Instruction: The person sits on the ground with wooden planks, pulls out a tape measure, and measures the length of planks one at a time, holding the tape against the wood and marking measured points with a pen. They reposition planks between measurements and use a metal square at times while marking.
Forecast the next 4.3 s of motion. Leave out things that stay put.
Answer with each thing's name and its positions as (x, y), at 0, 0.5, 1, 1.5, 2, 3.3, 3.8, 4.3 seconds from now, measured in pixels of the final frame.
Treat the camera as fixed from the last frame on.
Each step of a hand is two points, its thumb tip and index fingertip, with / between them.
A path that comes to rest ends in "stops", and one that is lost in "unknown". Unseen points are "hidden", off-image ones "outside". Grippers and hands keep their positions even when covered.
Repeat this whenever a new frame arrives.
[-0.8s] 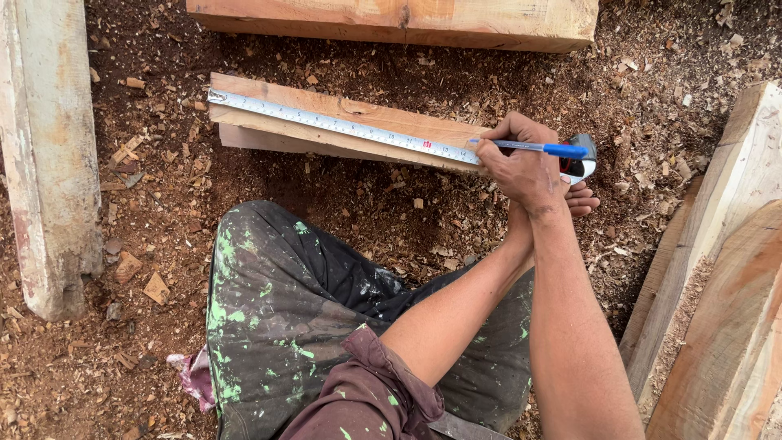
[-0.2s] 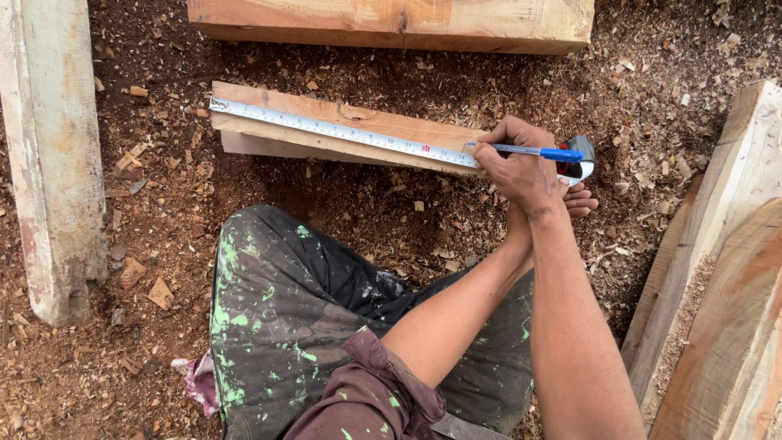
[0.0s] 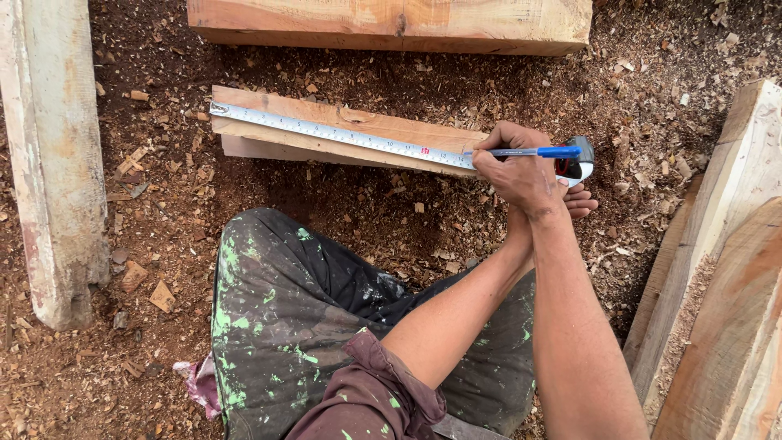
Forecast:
blue ballpoint pen: (525, 152) (525, 152) (525, 152) (523, 138) (592, 169) (538, 146) stops
tape measure: (579, 160) (580, 160) (579, 160) (576, 161) (537, 175) (577, 160) stops
left hand: (554, 170)/(588, 175) (568, 176)/(587, 175) (560, 165)/(592, 173) (561, 169)/(580, 174) (568, 163)/(568, 189) (560, 172)/(578, 175) stops
right hand: (480, 150)/(482, 152) (480, 150)/(482, 152) (479, 151)/(482, 152) (481, 136)/(483, 137) (539, 146)/(539, 146) (493, 148)/(493, 150) (494, 149)/(495, 152) (492, 154)/(495, 157)

